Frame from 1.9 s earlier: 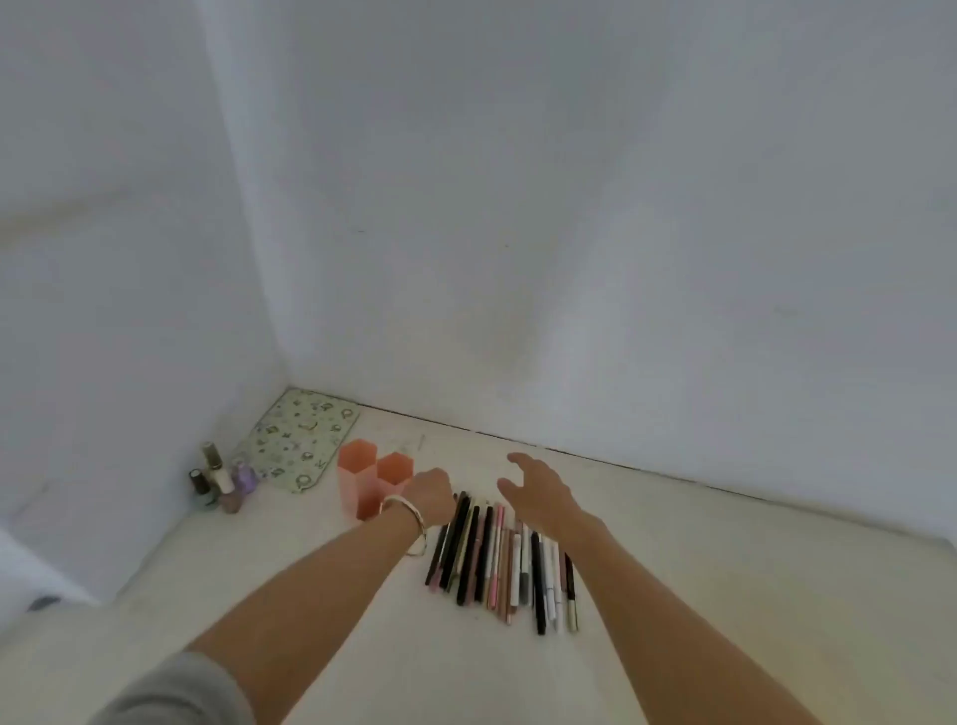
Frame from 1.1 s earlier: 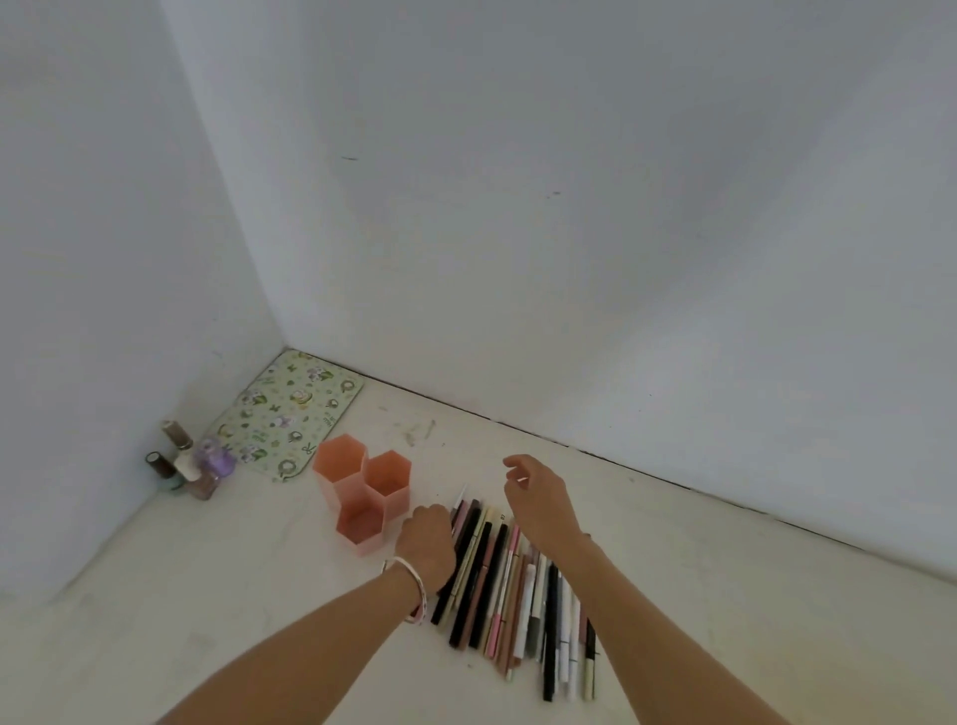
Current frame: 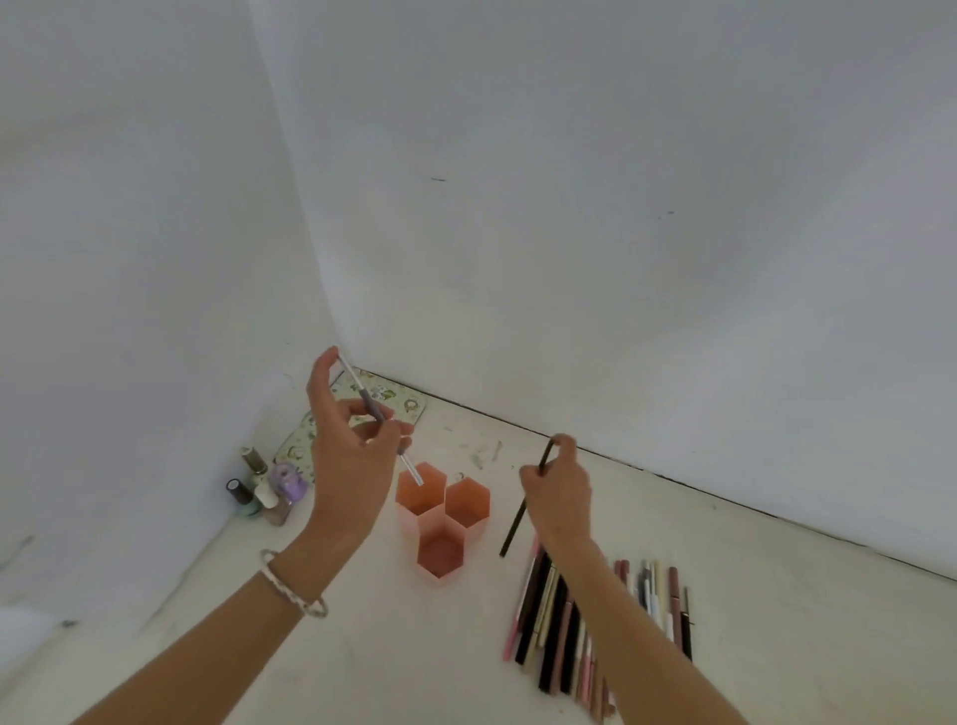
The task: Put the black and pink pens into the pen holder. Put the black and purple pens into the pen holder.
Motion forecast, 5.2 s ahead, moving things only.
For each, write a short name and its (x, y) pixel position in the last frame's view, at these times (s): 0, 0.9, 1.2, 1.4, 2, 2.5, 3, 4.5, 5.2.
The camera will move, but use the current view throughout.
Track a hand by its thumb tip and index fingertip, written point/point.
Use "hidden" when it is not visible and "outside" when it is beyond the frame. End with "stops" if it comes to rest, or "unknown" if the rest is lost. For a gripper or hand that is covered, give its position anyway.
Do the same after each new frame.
gray and white pen: (380, 419) (413, 494) (413, 494) (413, 494) hidden hidden hidden hidden hidden
slim black pencil: (526, 498) (401, 489) (401, 489) (401, 489) hidden hidden hidden hidden hidden
pink and silver pen: (522, 598) (522, 598) (536, 543) (542, 523) (464, 492) (409, 480) stops
taupe brown pen: hidden hidden hidden hidden (529, 570) (489, 442) (413, 495) hidden hidden
glossy black pen: (532, 607) (532, 607) (532, 607) (532, 607) (532, 607) (532, 607) (532, 607) (416, 488) (410, 481)
thick black pen: (553, 635) (553, 635) (553, 635) (553, 635) (553, 635) (553, 635) (553, 635) (505, 452) (403, 493)
left hand: (386, 421)/(340, 351) (519, 588)/(539, 566) (519, 564)/(525, 547) (543, 540)/(535, 487) (459, 472)/(430, 400) (397, 479)/(398, 449) (505, 587)/(522, 581) (395, 483)/(398, 445) (511, 564)/(517, 550)
right hand: (537, 474)/(549, 444) (561, 459)/(556, 422) (622, 504)/(614, 467) (611, 505)/(600, 481) (557, 504)/(566, 530) (536, 416)/(535, 405) (549, 454)/(539, 427) (539, 425)/(549, 408) (635, 494)/(619, 472)

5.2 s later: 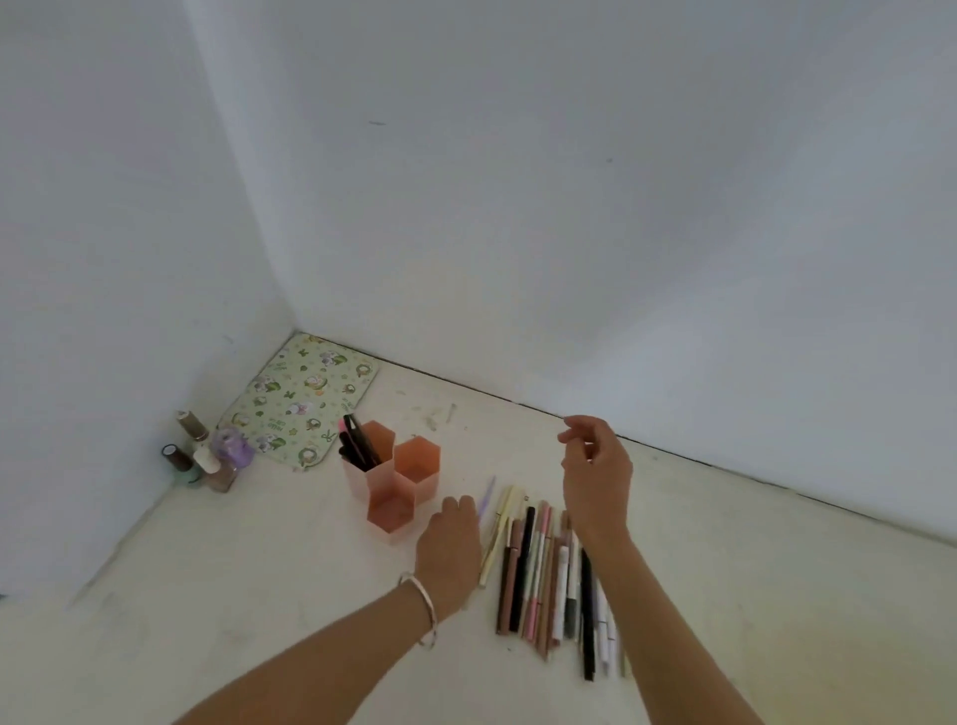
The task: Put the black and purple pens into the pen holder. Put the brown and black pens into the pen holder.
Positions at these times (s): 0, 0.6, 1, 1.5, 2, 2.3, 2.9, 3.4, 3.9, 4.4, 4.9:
purple makeup brush: (486, 501) (440, 453) (314, 382) (359, 439) hidden hidden hidden hidden hidden hidden hidden
pale yellow pen: (498, 538) (495, 572) (514, 448) (390, 446) (363, 457) (363, 457) hidden hidden hidden hidden hidden
slim gold pencil: (476, 558) (476, 558) (476, 558) (476, 558) (476, 558) (496, 498) (338, 404) (372, 439) hidden hidden hidden
white pen with gray cap: hidden hidden (518, 539) (518, 539) (518, 539) (518, 539) (521, 429) (395, 432) hidden hidden hidden
dark brown pen with silver end: (504, 580) (504, 580) (504, 580) (504, 580) (504, 580) (504, 580) (504, 580) (504, 580) (504, 580) (510, 556) (452, 453)
left hand: (463, 518)/(470, 505) (446, 441)/(454, 451) (324, 379)/(260, 319) (312, 452)/(335, 432) (479, 522)/(485, 504) (491, 512)/(489, 500) (350, 404)/(281, 326) (306, 437)/(322, 397) (481, 518)/(489, 501) (508, 528)/(499, 502) (445, 429)/(435, 382)
right hand: (580, 444)/(564, 423) (518, 496)/(516, 481) (545, 405)/(545, 393) (396, 421)/(390, 408) (577, 448)/(564, 424) (554, 481)/(544, 469) (553, 383)/(547, 374) (430, 399)/(424, 386) (539, 423)/(523, 395) (556, 501)/(543, 486) (503, 509)/(501, 503)

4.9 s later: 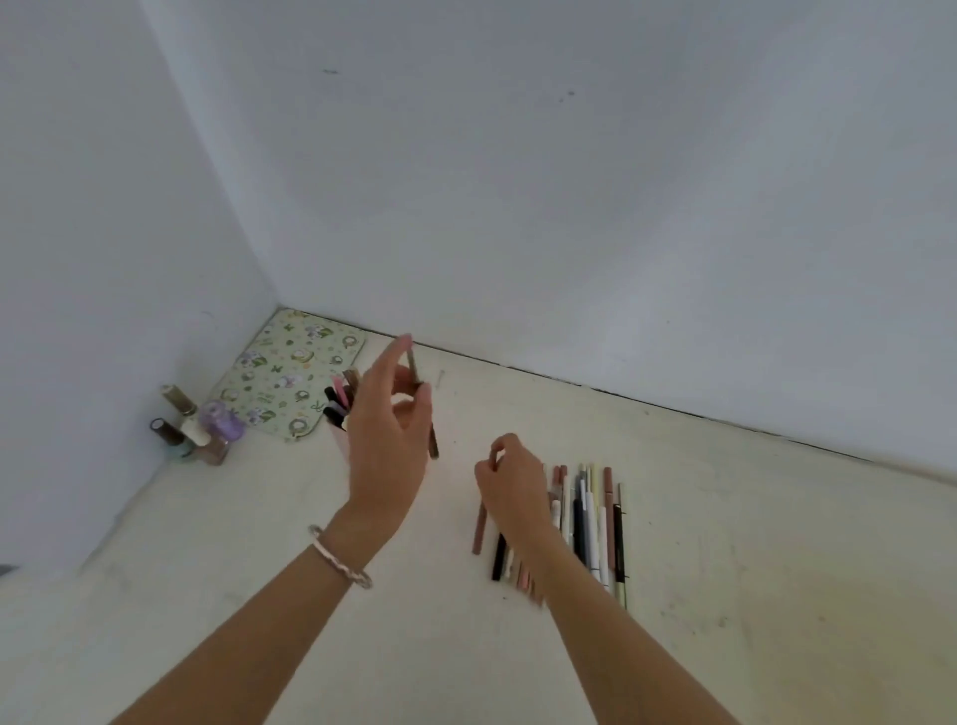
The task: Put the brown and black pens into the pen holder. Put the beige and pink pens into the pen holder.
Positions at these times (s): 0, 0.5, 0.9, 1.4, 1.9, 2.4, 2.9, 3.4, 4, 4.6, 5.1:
dark brown pen with silver end: (422, 401) (351, 402) hidden hidden hidden hidden hidden hidden hidden hidden hidden
rose brown pen: (483, 511) (399, 372) (349, 400) hidden hidden hidden hidden hidden hidden hidden hidden
black pen with white lettering: (499, 556) (499, 556) (499, 556) (518, 478) (501, 437) (310, 356) (347, 401) (347, 401) hidden hidden hidden
thin white makeup brush: hidden hidden hidden hidden (510, 552) (501, 433) (391, 358) (370, 409) hidden hidden hidden
beige pen: hidden hidden hidden hidden hidden (505, 529) (505, 529) (505, 529) (510, 454) (378, 355) (356, 390)
champagne gold pen: hidden hidden hidden hidden hidden hidden hidden (525, 547) (525, 547) (541, 422) (428, 344)
left hand: (421, 384)/(407, 337) (325, 402)/(322, 378) (302, 390)/(311, 360) (507, 496)/(507, 475) (497, 428)/(485, 361) (314, 352)/(266, 294) (271, 380)/(274, 344) (457, 436)/(466, 418) (513, 442)/(500, 396) (380, 355)/(335, 279) (317, 397)/(316, 370)
right hand: (490, 466)/(488, 461) (453, 350)/(460, 332) (392, 412)/(378, 396) (604, 444)/(590, 417) (521, 480)/(521, 475) (516, 397)/(526, 367) (421, 333)/(429, 303) (512, 379)/(501, 340) (568, 455)/(567, 467) (573, 368)/(564, 379) (475, 315)/(486, 303)

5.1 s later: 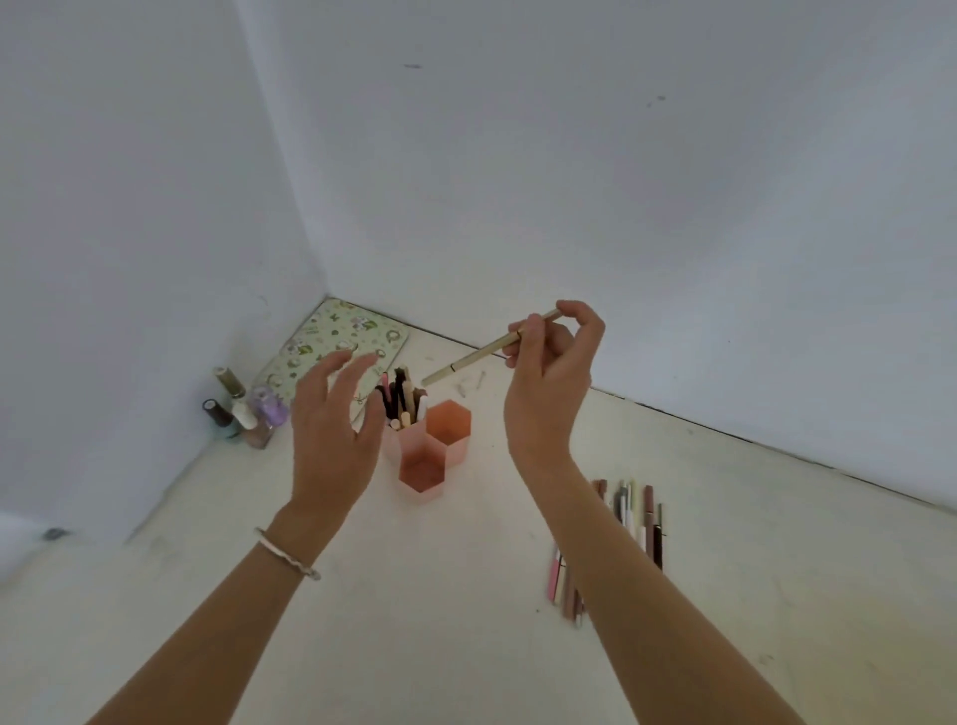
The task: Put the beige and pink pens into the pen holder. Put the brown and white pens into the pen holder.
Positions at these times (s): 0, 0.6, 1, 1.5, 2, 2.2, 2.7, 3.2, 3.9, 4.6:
champagne gold pen: (490, 348) (414, 406) hidden hidden hidden hidden hidden hidden hidden hidden
pink and silver pen: (555, 573) (555, 573) (564, 535) (558, 453) (468, 340) (382, 337) (393, 394) hidden hidden hidden
slim beige-gold pen: (570, 553) (570, 553) (570, 553) (570, 553) (575, 442) (571, 355) (457, 359) hidden hidden hidden
light brown pen: (576, 570) (576, 570) (576, 570) (576, 570) (576, 570) (576, 570) (576, 570) (576, 570) (572, 563) (561, 425)
left hand: (370, 392)/(370, 364) (510, 439)/(523, 422) (570, 498)/(558, 494) (548, 426)/(545, 425) (449, 312)/(423, 252) (368, 314)/(344, 259) (324, 362)/(322, 325) (491, 419)/(503, 403) (575, 529)/(568, 531) (567, 411)/(552, 337)
right hand: (541, 322)/(554, 310) (571, 371)/(559, 347) (691, 453)/(676, 430) (633, 465)/(621, 449) (617, 398)/(614, 388) (629, 317)/(633, 307) (498, 328)/(504, 307) (550, 382)/(549, 338) (658, 491)/(643, 475) (595, 522)/(603, 489)

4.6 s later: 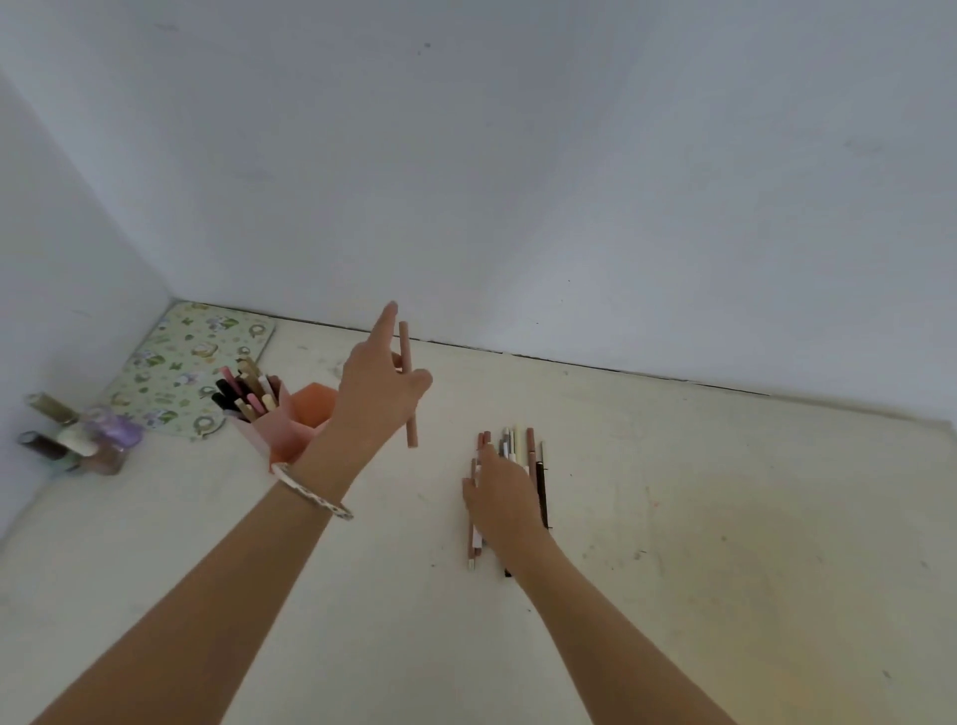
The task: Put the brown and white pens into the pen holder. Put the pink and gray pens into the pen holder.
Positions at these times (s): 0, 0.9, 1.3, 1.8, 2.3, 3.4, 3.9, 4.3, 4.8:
light brown pen: (408, 384) (275, 340) (276, 322) (301, 383) stops
brown pencil with pale tip: (473, 516) (419, 514) (420, 331) (340, 367) (312, 381) stops
white pen: (478, 509) (478, 509) (478, 509) (472, 507) (467, 505) (394, 381) (306, 376) (300, 411) (300, 411)
cream pen with gray cap: (486, 500) (486, 500) (486, 500) (486, 500) (486, 500) (462, 525) (438, 351) (329, 388) hidden
left hand: (418, 371)/(394, 302) (289, 340)/(243, 267) (287, 342)/(274, 291) (242, 337)/(249, 298) (462, 482)/(452, 479) (392, 364)/(376, 315) (295, 371)/(297, 349) (242, 357)/(246, 306) (486, 464)/(472, 457)
right hand: (477, 472)/(484, 441) (416, 481)/(421, 444) (436, 326)/(465, 288) (342, 370)/(345, 334) (521, 355)/(511, 313) (465, 468)/(464, 438) (449, 344)/(470, 302) (333, 383)/(332, 354) (525, 367)/(515, 338)

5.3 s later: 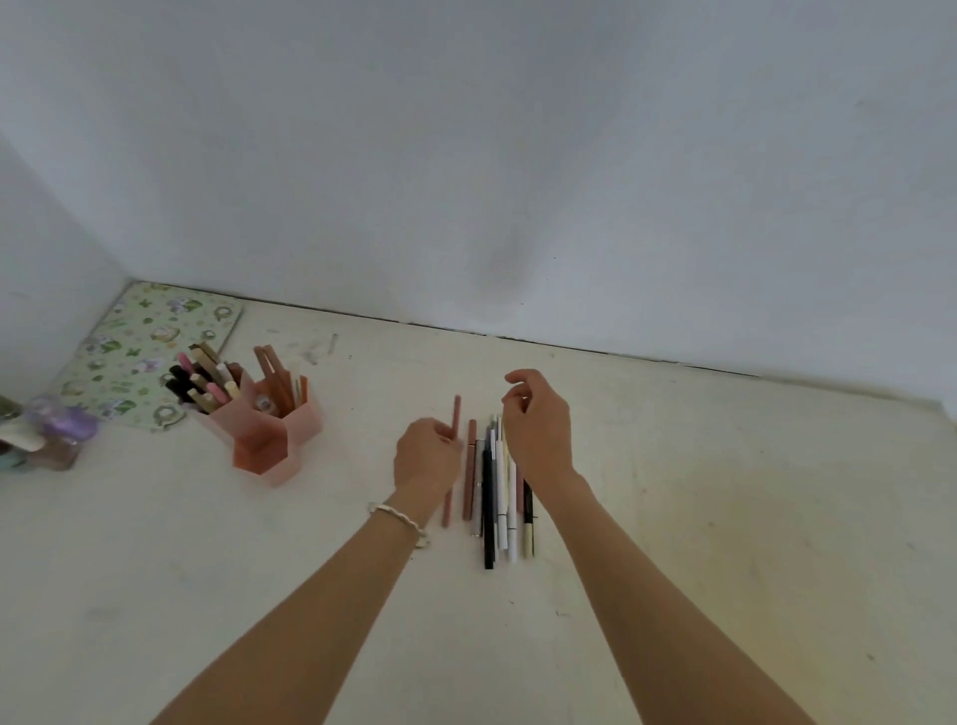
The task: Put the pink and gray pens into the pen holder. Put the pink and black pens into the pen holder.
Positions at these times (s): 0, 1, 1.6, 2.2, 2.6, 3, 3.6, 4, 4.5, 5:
slim dusty pink pencil: (452, 460) hidden (296, 355) stops
dusty pink pen with metal band: (470, 469) (331, 359) (281, 384) hidden hidden hidden hidden hidden hidden hidden
silver gray pen: (477, 493) (477, 493) (477, 493) (473, 475) (432, 420) (228, 320) (259, 398) stops
slim cream pencil: (526, 455) (526, 455) (526, 455) (526, 455) (535, 450) (542, 386) (303, 341) (302, 363) (301, 386) (301, 386)
gray brush with pink tip: hidden hidden hidden hidden (445, 483) (445, 483) (445, 483) (445, 483) (446, 453) (425, 393)
black pen with gold cap: (528, 516) (528, 516) (528, 516) (528, 516) (528, 516) (528, 516) (528, 516) (528, 516) (528, 516) (531, 492)
left hand: (457, 441)/(453, 439) (254, 350)/(251, 330) (407, 396)/(412, 377) (476, 455)/(460, 436) (437, 401)/(421, 351) (232, 308)/(211, 259) (203, 315)/(196, 283) (352, 363)/(357, 344) (445, 444)/(442, 424) (430, 375)/(425, 309)
right hand: (522, 398)/(509, 381) (380, 320)/(380, 307) (466, 329)/(452, 312) (572, 429)/(560, 416) (532, 436)/(539, 455) (555, 340)/(557, 354) (336, 313)/(340, 294) (417, 359)/(404, 318) (581, 424)/(567, 408) (528, 456)/(536, 439)

